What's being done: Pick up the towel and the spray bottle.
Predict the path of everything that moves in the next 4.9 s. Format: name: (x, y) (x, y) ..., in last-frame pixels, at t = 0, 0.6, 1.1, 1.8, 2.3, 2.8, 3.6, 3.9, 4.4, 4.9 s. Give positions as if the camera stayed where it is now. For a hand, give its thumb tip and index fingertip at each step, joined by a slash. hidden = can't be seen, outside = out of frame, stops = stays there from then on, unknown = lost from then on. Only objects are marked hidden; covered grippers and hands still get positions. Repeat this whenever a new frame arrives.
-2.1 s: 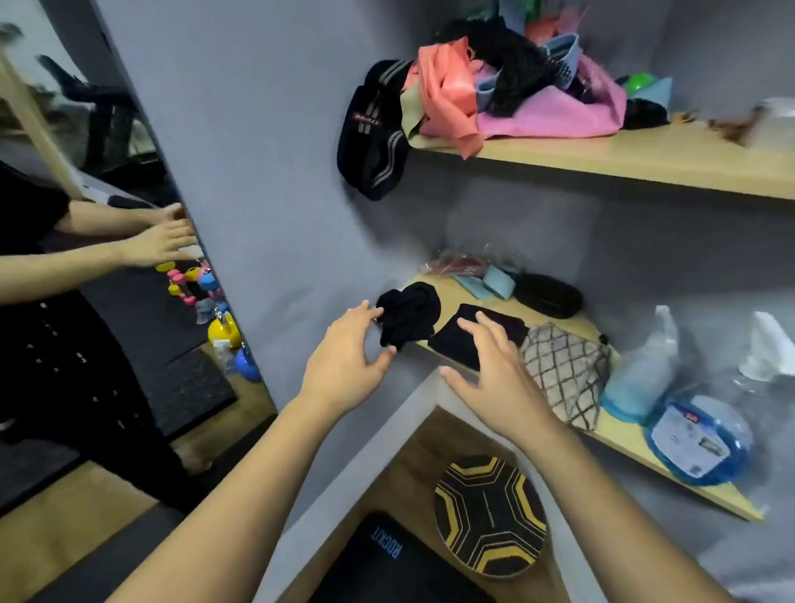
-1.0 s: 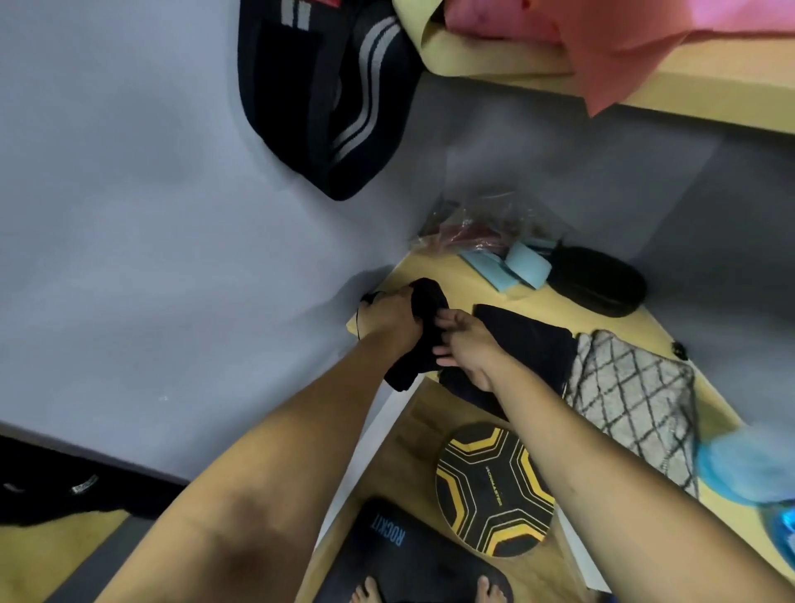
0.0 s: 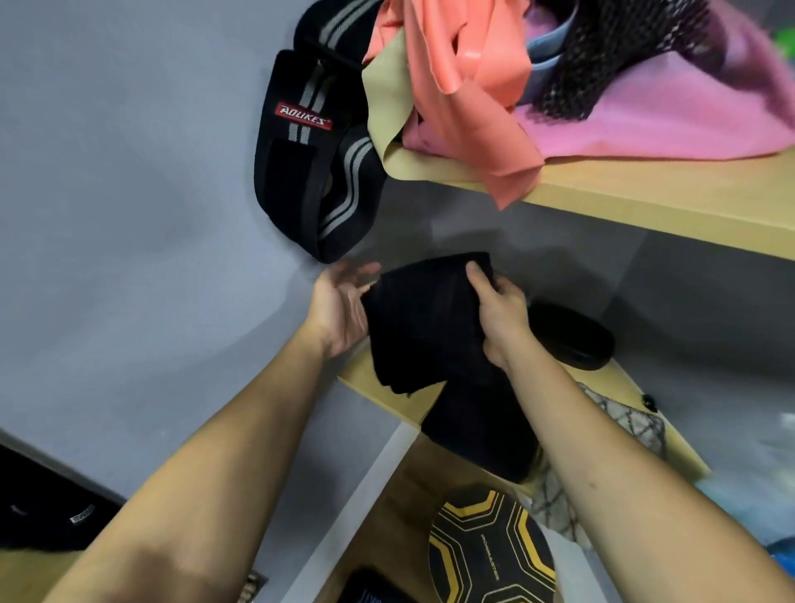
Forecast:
black towel: (429, 321) (439, 334) (437, 346) (475, 328) (436, 327) (465, 331) (481, 346) (503, 361) (555, 451) (583, 475)
frosted spray bottle with light blue liquid: (752, 497) (752, 497) (752, 497) (752, 497) (752, 497) (752, 497) (752, 497) (752, 497) (752, 497) (724, 489)
left hand: (353, 262)/(384, 270) (428, 282)/(433, 292) (442, 310)/(438, 307) (454, 280)/(451, 310) (368, 254)/(448, 276) (386, 251)/(458, 293) (450, 293)/(456, 294) (475, 281)/(481, 303) (598, 335)/(556, 370) (659, 379)/(653, 402)
right hand: (467, 263)/(464, 271) (452, 287)/(462, 288) (477, 289)/(472, 318) (465, 285)/(489, 312) (486, 287)/(499, 271) (504, 287)/(503, 286) (520, 337)/(525, 339) (542, 372)/(555, 393) outside (770, 453)/(782, 446)

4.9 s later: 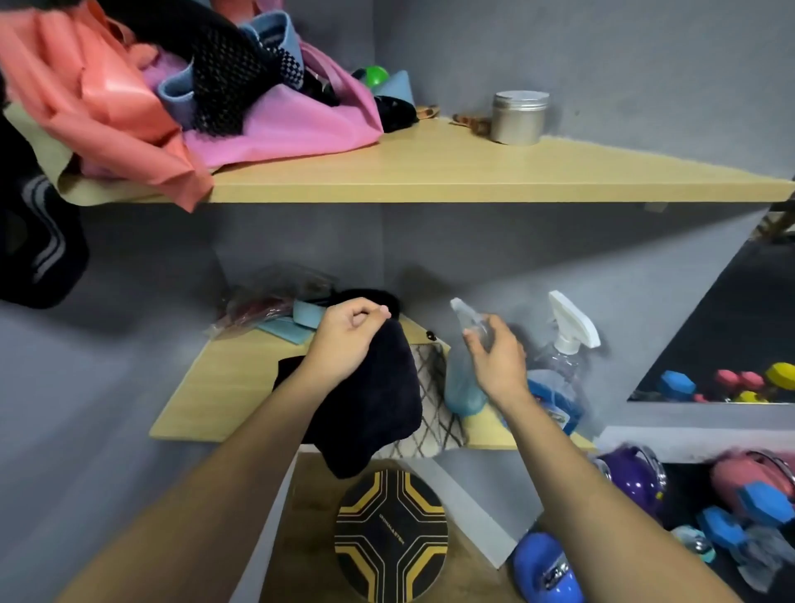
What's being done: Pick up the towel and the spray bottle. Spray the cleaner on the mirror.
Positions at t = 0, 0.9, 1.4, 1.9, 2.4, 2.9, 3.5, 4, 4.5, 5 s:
black towel: (366, 398) (370, 356) (359, 344) (356, 348) (359, 351) (352, 393) (218, 569) hidden hidden hidden
frosted spray bottle with light blue liquid: (463, 367) (437, 357) (433, 359) (436, 361) (431, 339) (442, 349) (329, 421) hidden hidden hidden
left hand: (386, 308)/(389, 324) (402, 270)/(402, 267) (399, 269)/(400, 257) (400, 267)/(402, 254) (397, 264)/(379, 225) (379, 280)/(344, 228) (301, 403)/(287, 384) unknown
right hand: (467, 330)/(474, 323) (436, 271)/(423, 271) (439, 269)/(421, 268) (436, 269)/(418, 268) (415, 284)/(405, 271) (413, 281)/(403, 289) (271, 312)/(263, 281) unknown

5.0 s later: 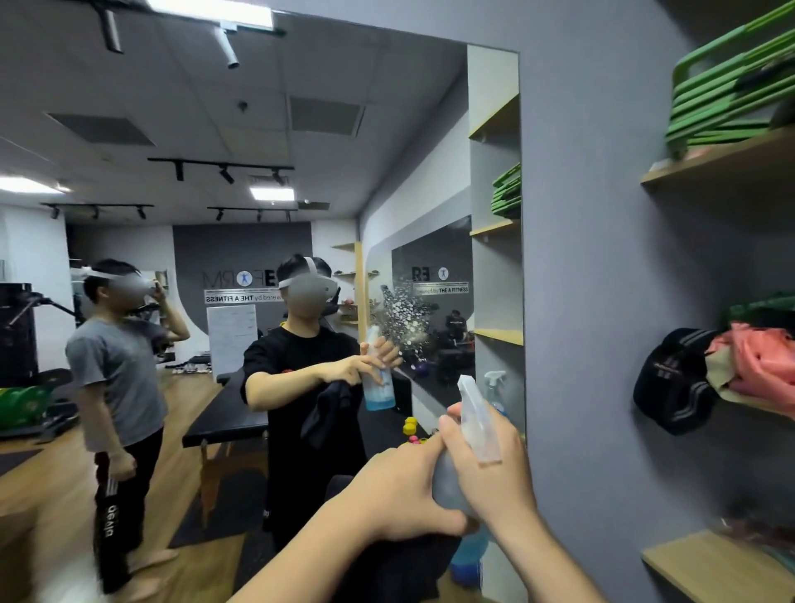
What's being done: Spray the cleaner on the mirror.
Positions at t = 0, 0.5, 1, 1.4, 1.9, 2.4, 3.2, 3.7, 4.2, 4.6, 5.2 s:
black towel: (395, 566) (392, 442) (400, 426) (409, 432) (433, 562) outside outside outside outside outside (129, 586)
frosted spray bottle with light blue liquid: (462, 472) (475, 347) (484, 322) (501, 320) (515, 465) outside outside outside outside outside (253, 465)
left hand: (478, 521)/(467, 440) (487, 382)/(470, 331) (502, 362)/(487, 292) (517, 358)/(495, 290) (537, 503)/(496, 436) outside outside outside outside outside (255, 495)/(262, 419)
right hand: (445, 423)/(448, 419) (460, 289)/(463, 298) (478, 259)/(480, 267) (502, 252)/(502, 263) (501, 402)/(510, 422) (529, 581)/(542, 602) outside outside outside (332, 602)/(349, 599) (234, 391)/(244, 397)

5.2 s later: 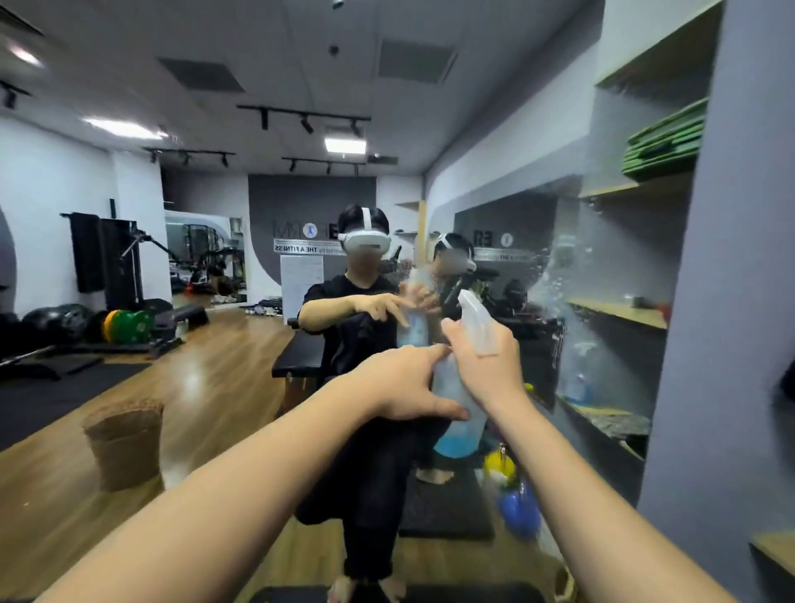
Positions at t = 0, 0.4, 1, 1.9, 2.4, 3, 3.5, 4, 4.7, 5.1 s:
black towel: (366, 466) (402, 366) (374, 338) (61, 541) outside outside outside outside outside outside
frosted spray bottle with light blue liquid: (460, 388) (489, 277) (453, 227) (191, 441) outside outside outside outside outside outside
left hand: (468, 412)/(452, 351) (497, 300)/(465, 257) (465, 250)/(431, 214) (193, 463)/(172, 436) outside outside outside outside outside outside
right hand: (448, 322)/(450, 329) (495, 209)/(496, 232) (444, 149)/(448, 182) (184, 380)/(189, 395) (218, 564)/(222, 569) outside (60, 534)/(89, 503) outside outside outside

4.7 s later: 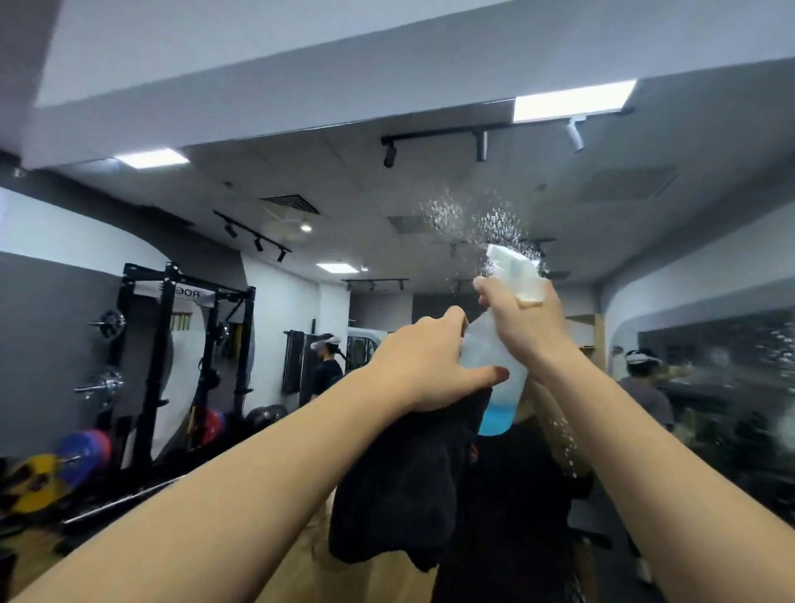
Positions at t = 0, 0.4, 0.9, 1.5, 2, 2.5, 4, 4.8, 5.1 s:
black towel: (400, 479) (267, 450) (132, 441) outside outside outside outside outside outside
frosted spray bottle with light blue liquid: (497, 354) (367, 345) (231, 340) (136, 404) (175, 491) (365, 561) outside outside outside
left hand: (506, 373)/(461, 342) (368, 362)/(341, 336) (229, 351)/(215, 329) (131, 408)/(108, 393) (172, 504)/(153, 481) (371, 581)/(348, 545) outside outside outside
right hand: (479, 280)/(485, 301) (351, 277)/(364, 300) (213, 274)/(227, 302) (121, 344)/(137, 364) (162, 429)/(177, 449) (353, 474)/(367, 487) outside outside outside

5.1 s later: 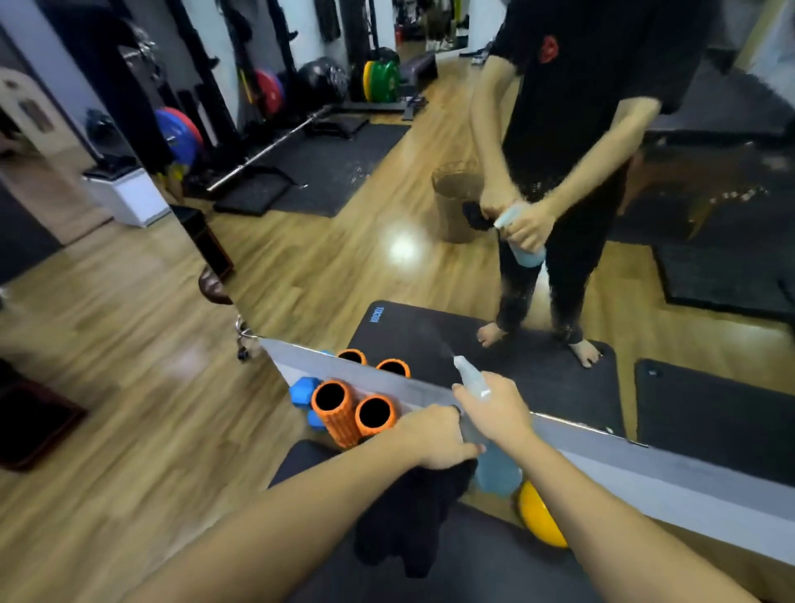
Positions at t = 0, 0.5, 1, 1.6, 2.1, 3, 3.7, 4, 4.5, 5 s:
black towel: (407, 510) (433, 496) (714, 564) outside outside outside hidden hidden hidden outside
frosted spray bottle with light blue liquid: (489, 441) (526, 432) outside outside outside outside hidden hidden hidden outside
left hand: (483, 445)/(453, 442) (522, 444)/(510, 406) outside outside outside outside unknown
right hand: (458, 382)/(468, 399) (527, 369)/(529, 377) outside outside outside outside unknown

